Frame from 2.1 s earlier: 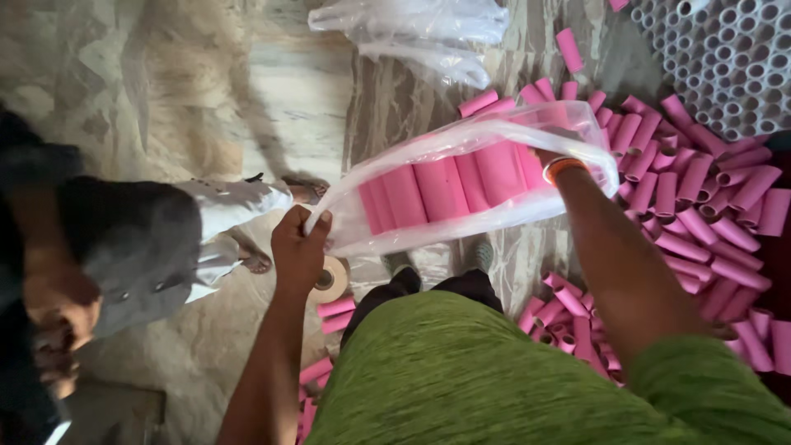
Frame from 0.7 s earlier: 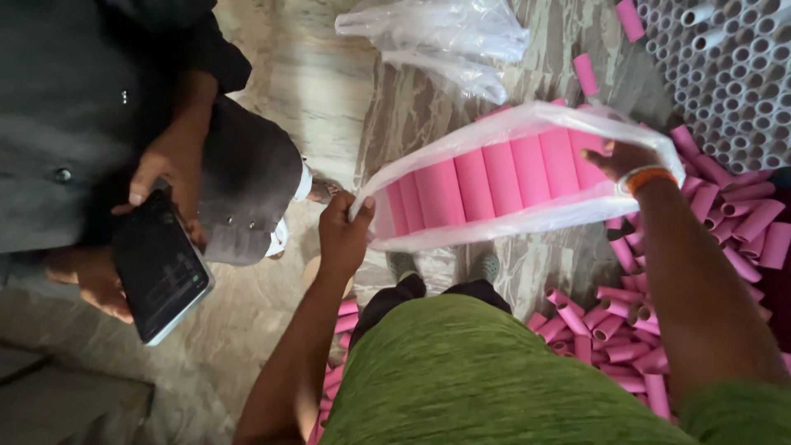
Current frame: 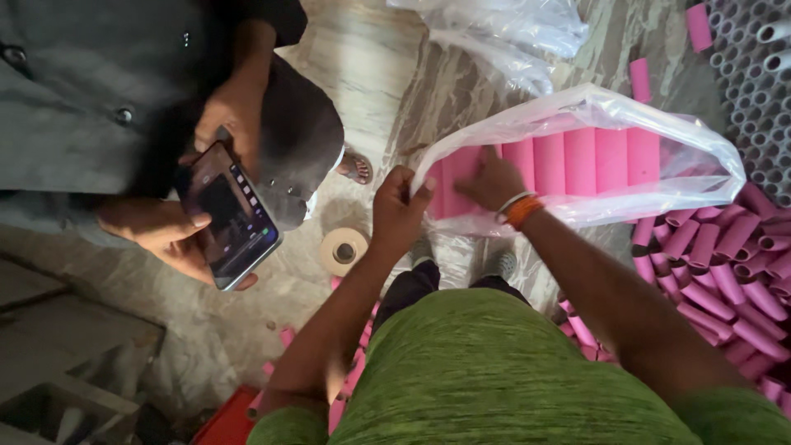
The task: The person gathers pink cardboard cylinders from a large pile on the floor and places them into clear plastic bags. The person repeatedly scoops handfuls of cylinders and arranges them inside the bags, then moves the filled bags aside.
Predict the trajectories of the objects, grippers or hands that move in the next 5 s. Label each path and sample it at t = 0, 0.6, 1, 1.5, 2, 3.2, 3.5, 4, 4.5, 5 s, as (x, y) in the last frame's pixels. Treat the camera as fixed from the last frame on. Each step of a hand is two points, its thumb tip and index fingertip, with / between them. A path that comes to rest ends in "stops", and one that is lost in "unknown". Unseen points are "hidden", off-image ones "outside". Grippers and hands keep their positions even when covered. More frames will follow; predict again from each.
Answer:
clear plastic bag of pink tubes: (569, 163) (573, 184) (372, 102) stops
bunch of pink cardboard tubes: hidden hidden hidden hidden hidden outside (725, 429) (708, 387) (721, 397) (696, 408)
bunch of pink cardboard tubes: hidden hidden hidden hidden hidden outside outside (670, 435) (660, 407) (661, 441)
left hand: (434, 185)/(419, 193) (539, 280)/(553, 219) (702, 342)/(739, 302) (760, 335)/(777, 326) (764, 353)/(764, 352) outside (734, 435)/(731, 430) (734, 404)/(730, 404) (737, 400)/(731, 400) (723, 406)/(721, 409)
right hand: (455, 185)/(480, 157) (560, 280)/(561, 261) (693, 387)/(692, 377) (665, 414)/(673, 410) outside outside outside (662, 437)/outside (664, 409)/(666, 412) (649, 442)/outside

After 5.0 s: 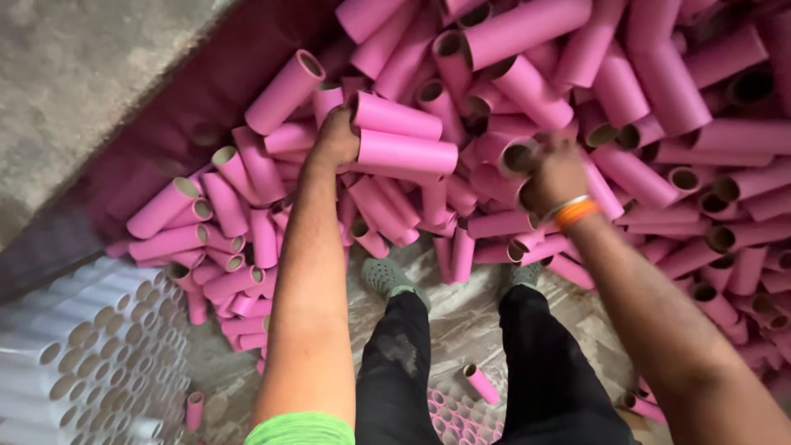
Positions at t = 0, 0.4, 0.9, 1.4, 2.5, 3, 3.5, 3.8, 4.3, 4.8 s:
bunch of pink cardboard tubes: (403, 136) (413, 160) (459, 149) (499, 167) (536, 61) outside outside outside outside outside
bunch of pink cardboard tubes: (509, 161) (548, 122) (606, 174) (680, 48) (659, 102) outside outside outside outside outside
left hand: (361, 123)/(363, 106) (383, 143)/(384, 130) (434, 175)/(448, 161) (452, 182)/(458, 162) (483, 94)/(466, 76) outside outside outside outside outside
right hand: (535, 186)/(522, 162) (545, 130)/(539, 116) (625, 212)/(625, 187) (716, 95)/(722, 86) (695, 161)/(690, 145) outside outside outside outside outside

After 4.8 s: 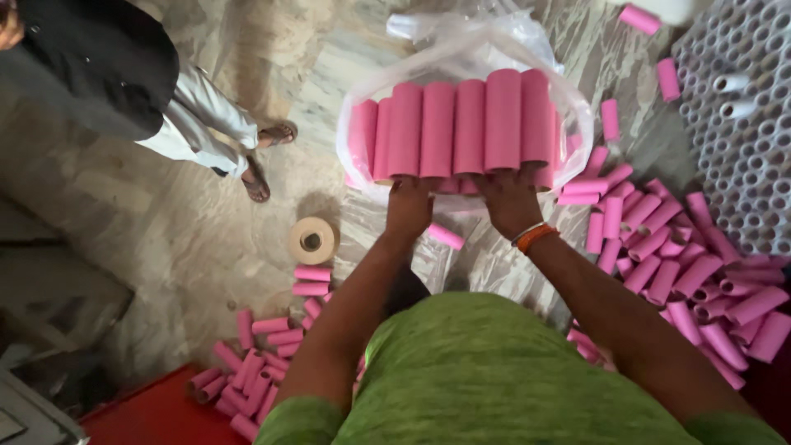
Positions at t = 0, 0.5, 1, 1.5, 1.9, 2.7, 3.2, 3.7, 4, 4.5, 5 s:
clear plastic bag of pink tubes: (463, 130) (463, 130) (464, 131) (470, 132) (460, 120) (445, 116) (437, 106) (468, 127) (537, 123) (537, 123) hidden
left hand: (437, 194)/(431, 176) (362, 160)/(324, 144) (298, 159)/(287, 151) (301, 106)/(298, 93) (302, 101)/(293, 94) (301, 101)/(292, 96) (320, 91)/(313, 92) (297, 83)/(277, 58) (556, 222)/(565, 197) (606, 304)/(618, 299) (612, 344)/(616, 332)
right hand: (487, 191)/(470, 169) (561, 156)/(583, 147) (652, 162)/(659, 160) (673, 117)/(683, 113) (515, 140)/(550, 121) (535, 175)/(554, 162) (455, 132)/(485, 119) (758, 132)/(772, 128) (700, 316)/(695, 311) (612, 405)/(623, 406) (600, 369)/(632, 386)

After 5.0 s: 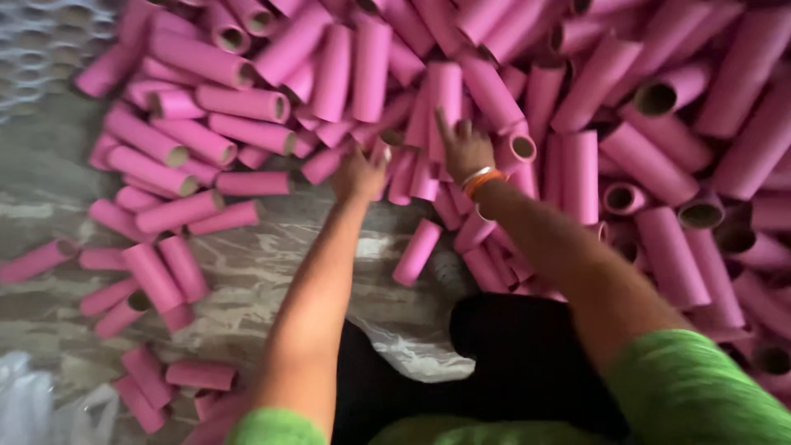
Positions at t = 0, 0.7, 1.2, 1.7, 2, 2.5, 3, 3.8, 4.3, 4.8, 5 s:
bunch of pink cardboard tubes: hidden (424, 270) (383, 299) (474, 173) (467, 162) (458, 251) (436, 127) (374, 237) (401, 214) (436, 127) (397, 206)
bunch of pink cardboard tubes: hidden (518, 202) (480, 199) (578, 131) (627, 188) (603, 165) (599, 187) (590, 238) (615, 251) (645, 267) (571, 246)
left hand: (386, 154)/(366, 147) (410, 246)/(422, 233) (367, 280)/(377, 269) (447, 184)/(464, 188) (437, 183)/(444, 172) (426, 236)/(439, 228) (409, 158)/(408, 151) (363, 250)/(369, 245) (375, 223)/(378, 212) (419, 162)/(410, 147) (363, 218)/(361, 194)
right hand: (439, 164)/(447, 107) (558, 185)/(562, 163) (515, 201)/(513, 194) (593, 161)/(590, 145) (624, 212)/(640, 194) (602, 189)/(615, 171) (595, 225)/(614, 198) (631, 291)/(634, 272) unknown

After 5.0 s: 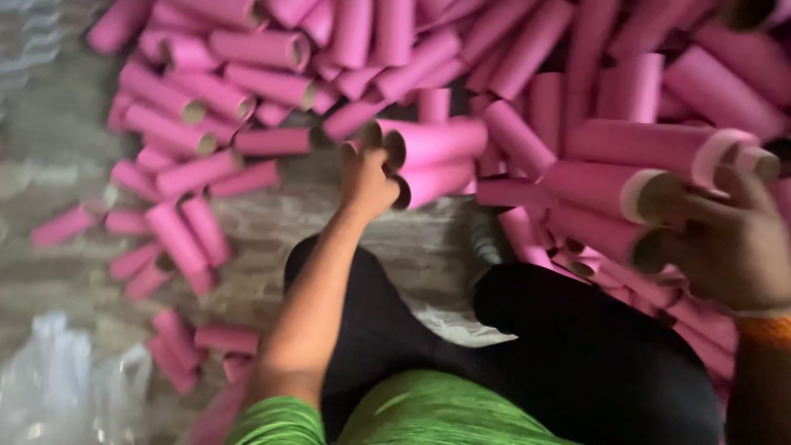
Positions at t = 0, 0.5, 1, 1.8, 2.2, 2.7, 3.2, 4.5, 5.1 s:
bunch of pink cardboard tubes: (426, 158) (315, 235) outside hidden hidden hidden hidden hidden hidden
bunch of pink cardboard tubes: (643, 185) (373, 166) (326, 26) hidden hidden hidden hidden hidden hidden
left hand: (389, 173)/(387, 146) (334, 238)/(333, 236) outside unknown
right hand: (634, 244)/(643, 196) (364, 195)/(359, 191) outside unknown

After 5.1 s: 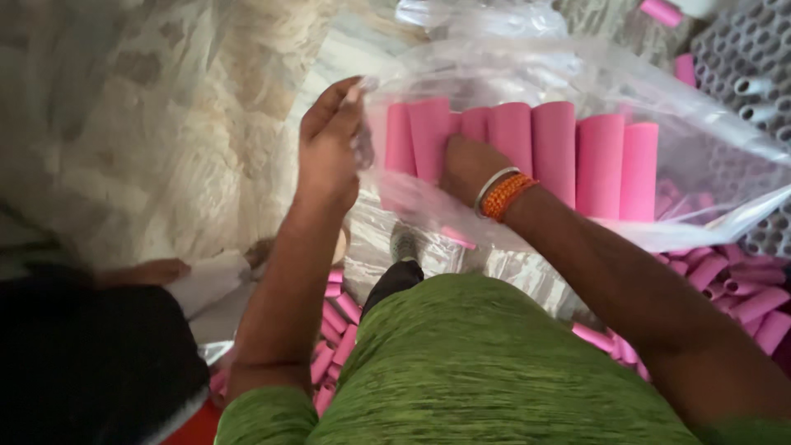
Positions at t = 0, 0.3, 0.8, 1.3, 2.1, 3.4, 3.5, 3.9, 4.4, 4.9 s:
clear plastic bag of pink tubes: (544, 148) (555, 158) (531, 155) (523, 159) (538, 149) (494, 150) stops
left hand: (361, 98)/(372, 86) (369, 105)/(375, 91) (341, 102)/(350, 100) (328, 92)/(336, 92) (348, 112)/(345, 99) (585, 262)/(616, 212) (644, 252)/(677, 213) (577, 313)/(585, 298) (581, 232)/(588, 224) (572, 195)/(586, 192)
right hand: (442, 175)/(453, 160) (423, 139)/(428, 107) (534, 161)/(571, 125) (612, 171)/(632, 162) (503, 157)/(530, 131) unknown

